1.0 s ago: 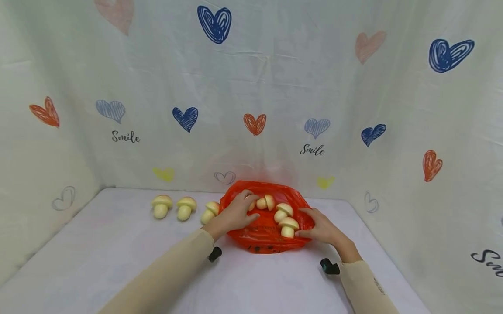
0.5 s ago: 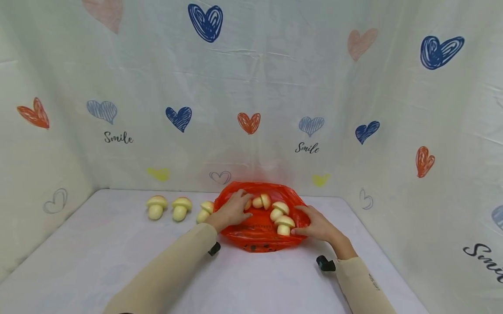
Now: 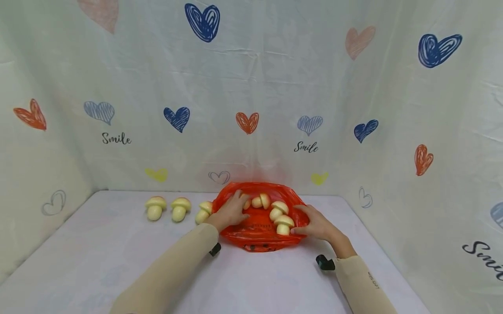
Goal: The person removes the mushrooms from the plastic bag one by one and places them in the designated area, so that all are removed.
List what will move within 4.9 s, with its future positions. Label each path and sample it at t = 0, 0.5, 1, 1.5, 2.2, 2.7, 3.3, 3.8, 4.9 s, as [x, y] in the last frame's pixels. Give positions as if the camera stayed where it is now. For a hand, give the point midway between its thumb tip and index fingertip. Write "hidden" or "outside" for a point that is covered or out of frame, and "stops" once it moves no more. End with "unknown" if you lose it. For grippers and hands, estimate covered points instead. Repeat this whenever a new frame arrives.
cream toy mushroom: [247, 204] [250, 206] [253, 210] [256, 214] [257, 215] [256, 214] [242, 216] [222, 216] [147, 202]
left hand: [249, 207] [250, 211] [252, 212] [256, 216] [258, 218] [257, 216] [242, 219] [220, 218] [143, 202]

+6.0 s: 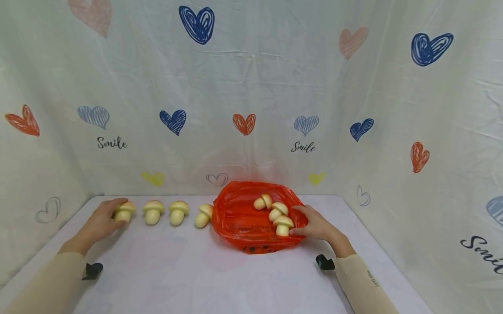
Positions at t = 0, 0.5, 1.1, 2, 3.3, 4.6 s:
left hand: [119, 213] [122, 214] [121, 214] [124, 216] [210, 216] [270, 221]

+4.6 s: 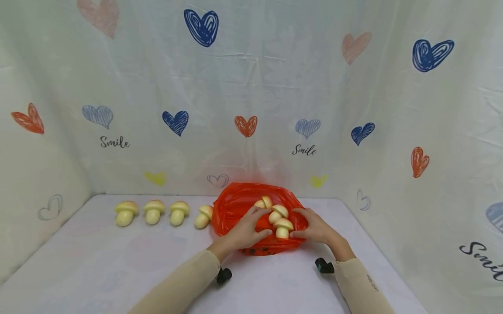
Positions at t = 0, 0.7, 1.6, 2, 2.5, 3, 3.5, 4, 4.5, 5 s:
cream toy mushroom: [283, 228] [285, 229] [287, 228] [288, 228] [284, 223] [275, 223] [260, 227] [236, 224] [209, 221] [191, 221]
left hand: [270, 223] [283, 227] [288, 229] [288, 228] [285, 222] [276, 222] [259, 227] [234, 225] [206, 222] [187, 221]

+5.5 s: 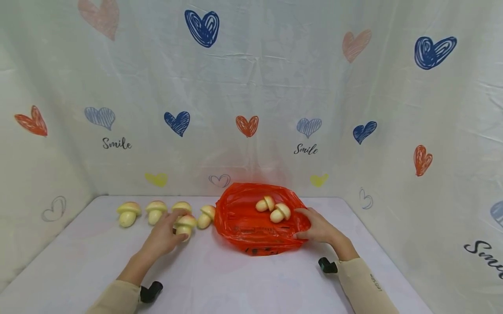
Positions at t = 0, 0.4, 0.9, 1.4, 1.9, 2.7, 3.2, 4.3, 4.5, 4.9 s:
left hand: [182, 226] [182, 229] [182, 229] [181, 229] [182, 228] [207, 233] [235, 235] [283, 218] stops

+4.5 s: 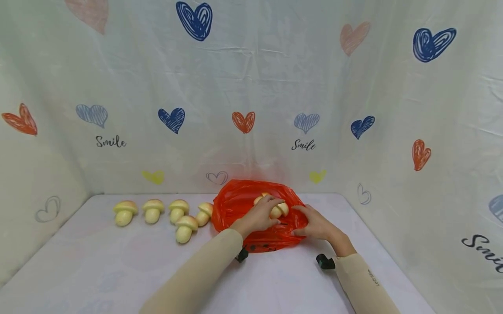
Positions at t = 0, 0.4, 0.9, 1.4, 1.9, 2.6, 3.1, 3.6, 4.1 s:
cream toy mushroom: [279, 210] [280, 210] [282, 212] [282, 213] [281, 213] [278, 212] [271, 219] [256, 224] [224, 220]
left hand: [281, 213] [282, 212] [283, 215] [283, 214] [282, 214] [279, 213] [272, 220] [256, 226] [221, 222]

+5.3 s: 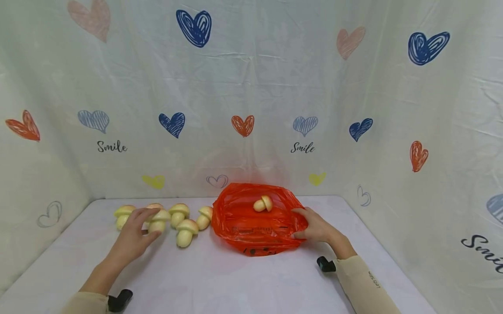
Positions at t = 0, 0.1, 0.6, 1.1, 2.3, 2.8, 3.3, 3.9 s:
cream toy mushroom: [159, 222] [158, 221] [158, 228] stops
left hand: [154, 223] [154, 224] [154, 230] [155, 232] [155, 232] [170, 230] [197, 227] [236, 222]

